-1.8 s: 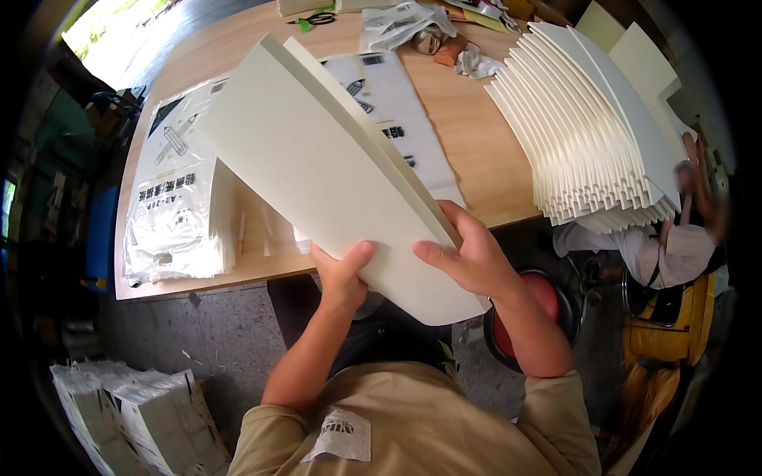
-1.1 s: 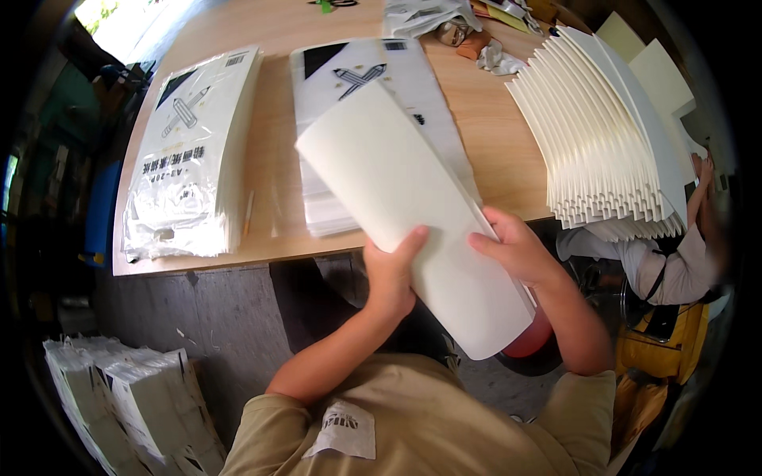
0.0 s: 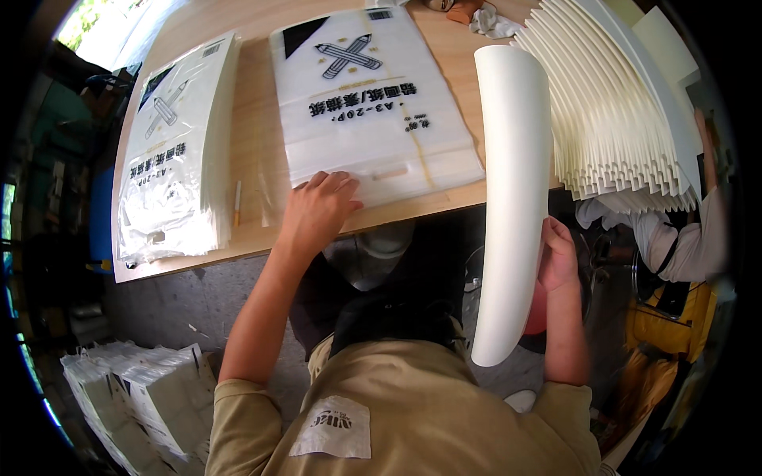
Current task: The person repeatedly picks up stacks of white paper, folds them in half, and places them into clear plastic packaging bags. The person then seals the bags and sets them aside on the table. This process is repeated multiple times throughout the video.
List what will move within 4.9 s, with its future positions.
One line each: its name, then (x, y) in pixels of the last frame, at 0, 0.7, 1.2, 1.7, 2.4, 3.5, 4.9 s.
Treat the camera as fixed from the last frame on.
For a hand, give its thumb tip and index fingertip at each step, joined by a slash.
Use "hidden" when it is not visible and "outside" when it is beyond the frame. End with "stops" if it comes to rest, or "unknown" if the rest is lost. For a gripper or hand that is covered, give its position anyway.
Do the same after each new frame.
stack of white paper: (516, 196) (510, 202) (468, 198) (339, 185) (364, 186) (510, 149) (480, 241)
clear printed plastic bag: (367, 105) (369, 105) (357, 109) (388, 103) (297, 119) (358, 111) (357, 110)
left hand: (352, 199)/(351, 190) (349, 178)/(337, 178) (352, 187)/(342, 177) (344, 158)/(341, 141) (270, 111)/(274, 119) (328, 163)/(328, 150) (387, 179)/(386, 147)
right hand: (546, 217)/(534, 221) (541, 224)/(527, 221) (505, 232)/(484, 222) (395, 184)/(370, 191) (408, 186)/(383, 192) (523, 157)/(502, 141) (519, 270)/(513, 266)

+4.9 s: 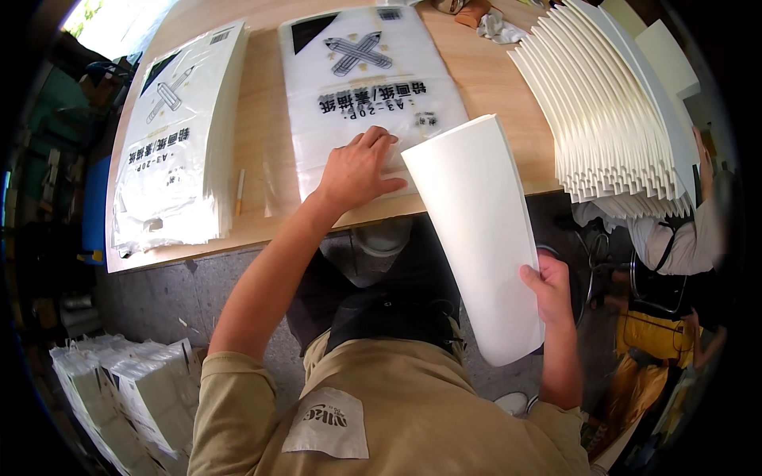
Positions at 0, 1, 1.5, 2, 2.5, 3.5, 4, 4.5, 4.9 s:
stack of white paper: (482, 238) (465, 256) (474, 229) (469, 221) (449, 220) (461, 223) (458, 230) (465, 228) (468, 226)
clear printed plastic bag: (371, 101) (377, 97) (383, 90) (381, 70) (361, 75) (377, 83) (354, 94) (363, 98) (380, 127)
left hand: (392, 174)/(392, 142) (368, 156)/(399, 118) (431, 166)/(475, 141) (461, 188)/(493, 176) (403, 212)/(353, 138) (430, 166)/(413, 137) (386, 151)/(365, 132) (399, 176)/(388, 171) (419, 273)/(398, 262)
right hand: (521, 268)/(514, 263) (500, 250)/(489, 252) (500, 227)/(495, 229) (499, 207)/(490, 206) (491, 202)/(474, 203) (496, 220)/(476, 221) (493, 217)/(474, 223) (501, 212)/(484, 220) (499, 240)/(495, 244)

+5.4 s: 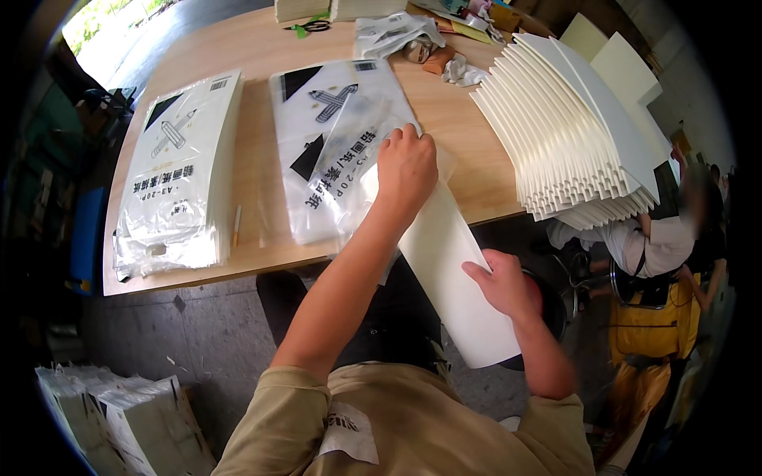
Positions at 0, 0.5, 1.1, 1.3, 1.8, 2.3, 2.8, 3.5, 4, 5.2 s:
stack of white paper: (446, 250) (453, 212) (445, 218) (443, 220) (448, 215) (450, 206) (446, 209) (447, 184) (432, 181) (379, 176)
clear printed plastic bag: (355, 164) (446, 139) (438, 118) (437, 123) (453, 151) (455, 145) (439, 153) (451, 158) (432, 162) (377, 151)
left hand: (428, 157)/(423, 149) (521, 231)/(530, 216) (400, 199)/(379, 160) (391, 175)/(390, 161) (379, 233)/(385, 220) (375, 236)/(381, 227) (394, 217)/(387, 198) (373, 264)/(376, 256) (381, 269)/(387, 264) (325, 261)/(315, 239)
right hand: (466, 264)/(481, 271) (483, 241)/(486, 228) (481, 213)/(466, 215) (477, 213)/(463, 215) (482, 208)/(470, 211) (487, 208)/(471, 211) (475, 207)/(458, 204) (478, 187)/(480, 177) (452, 162)/(451, 159) (409, 217)/(423, 170)

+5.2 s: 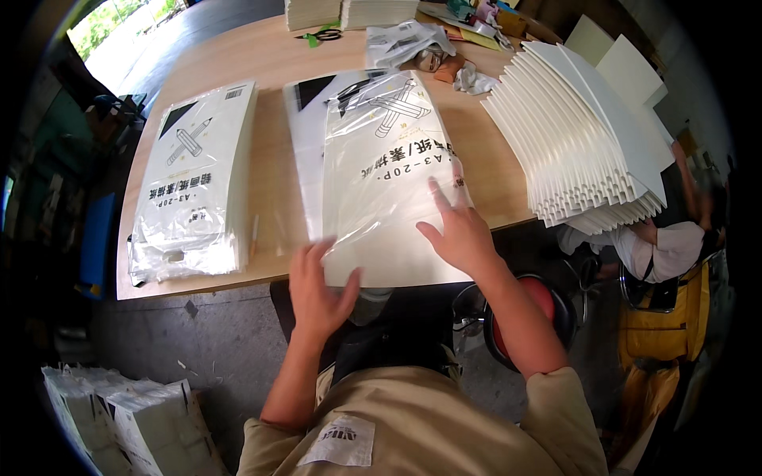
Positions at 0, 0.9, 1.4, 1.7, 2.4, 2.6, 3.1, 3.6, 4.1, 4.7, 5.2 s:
stack of white paper: (393, 184) (406, 205) (408, 200) (415, 182) (405, 196) (405, 192) (404, 190) (401, 194) stops
clear printed plastic bag: (391, 161) (405, 188) (407, 182) (414, 174) (403, 199) (407, 195) (405, 197) (401, 207) (400, 205) stops
left hand: (342, 268)/(332, 246) (358, 246)/(359, 228) (434, 229)/(435, 225) (435, 251)/(437, 244) (379, 270)/(378, 257) (386, 272)/(388, 254) (332, 269)/(337, 263) (328, 289)/(334, 270) (346, 297)/(349, 284) (379, 272)/(373, 257) (350, 264)/(359, 256)
right hand: (423, 224)/(436, 178) (432, 316)/(430, 302) (423, 279)/(424, 265) (434, 279)/(432, 262) (417, 274)/(414, 257) (417, 267)/(414, 251) (426, 260)/(420, 246) (426, 253)/(416, 250) (430, 252)/(421, 250) (425, 251)/(415, 254) (429, 248)/(413, 253)

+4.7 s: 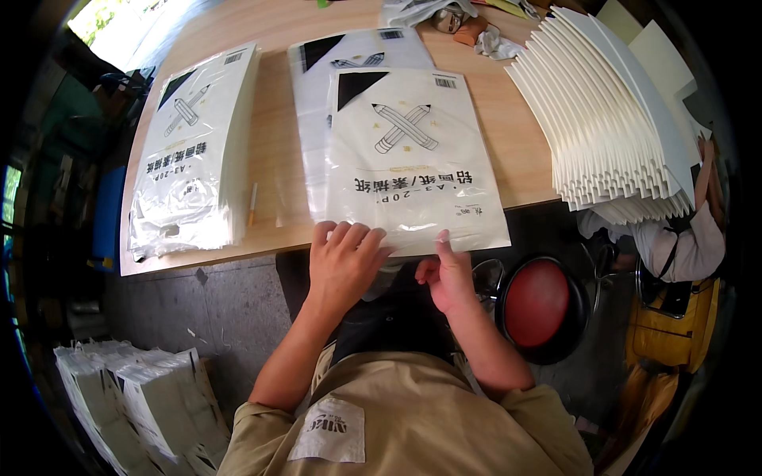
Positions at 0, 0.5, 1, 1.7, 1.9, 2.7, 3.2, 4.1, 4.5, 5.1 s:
stack of white paper: (408, 164) (409, 162) (405, 163) (415, 163) (411, 162) (410, 161) (410, 151) (191, 138) (194, 135) (186, 135)
clear printed plastic bag: (408, 176) (409, 174) (405, 176) (417, 178) (414, 177) (412, 180) (414, 171) (187, 156) (188, 153) (181, 151)
left hand: (385, 249)/(379, 233) (353, 239)/(364, 231) (363, 289)/(375, 283) (394, 220)/(394, 186) (395, 220)/(393, 184) (330, 246)/(325, 228) (352, 221)/(349, 205) (145, 210)/(137, 198) (145, 205)/(140, 205) (130, 205)/(116, 194)
right hand: (438, 229)/(428, 230) (443, 225)/(425, 229) (449, 222)/(419, 226) (482, 232)/(505, 233) (493, 222)/(509, 223) (516, 237)/(507, 233) (499, 213)/(492, 202) (228, 193)/(245, 176) (219, 178)/(242, 146) (322, 197)/(336, 151)

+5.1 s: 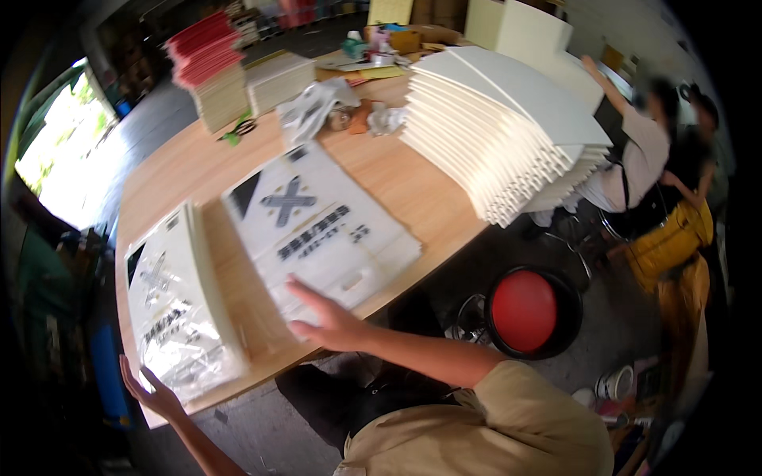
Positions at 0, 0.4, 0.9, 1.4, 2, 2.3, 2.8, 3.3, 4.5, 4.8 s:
stack of white paper: (536, 93) (536, 93) (530, 96) (531, 140) (496, 210) (424, 280) (372, 271) (356, 270) (472, 236) (469, 249)
left hand: (142, 368)/(126, 360) (328, 320)/(324, 304) (333, 313)/(326, 295) (464, 231)/(471, 217) (455, 236)/(447, 209) (381, 339)/(371, 315) (321, 350)/(337, 317) (389, 326)/(326, 275) (340, 318)/(327, 302) (339, 316)/(317, 292)
right hand: (293, 322)/(289, 282) (548, 155)/(558, 136) (549, 140)/(551, 136) (544, 222)/(549, 220) (573, 219)/(562, 210) (497, 288)/(489, 268) (443, 297)/(432, 273) (423, 311)/(400, 283) (497, 270)/(491, 258) (497, 284)/(491, 271)

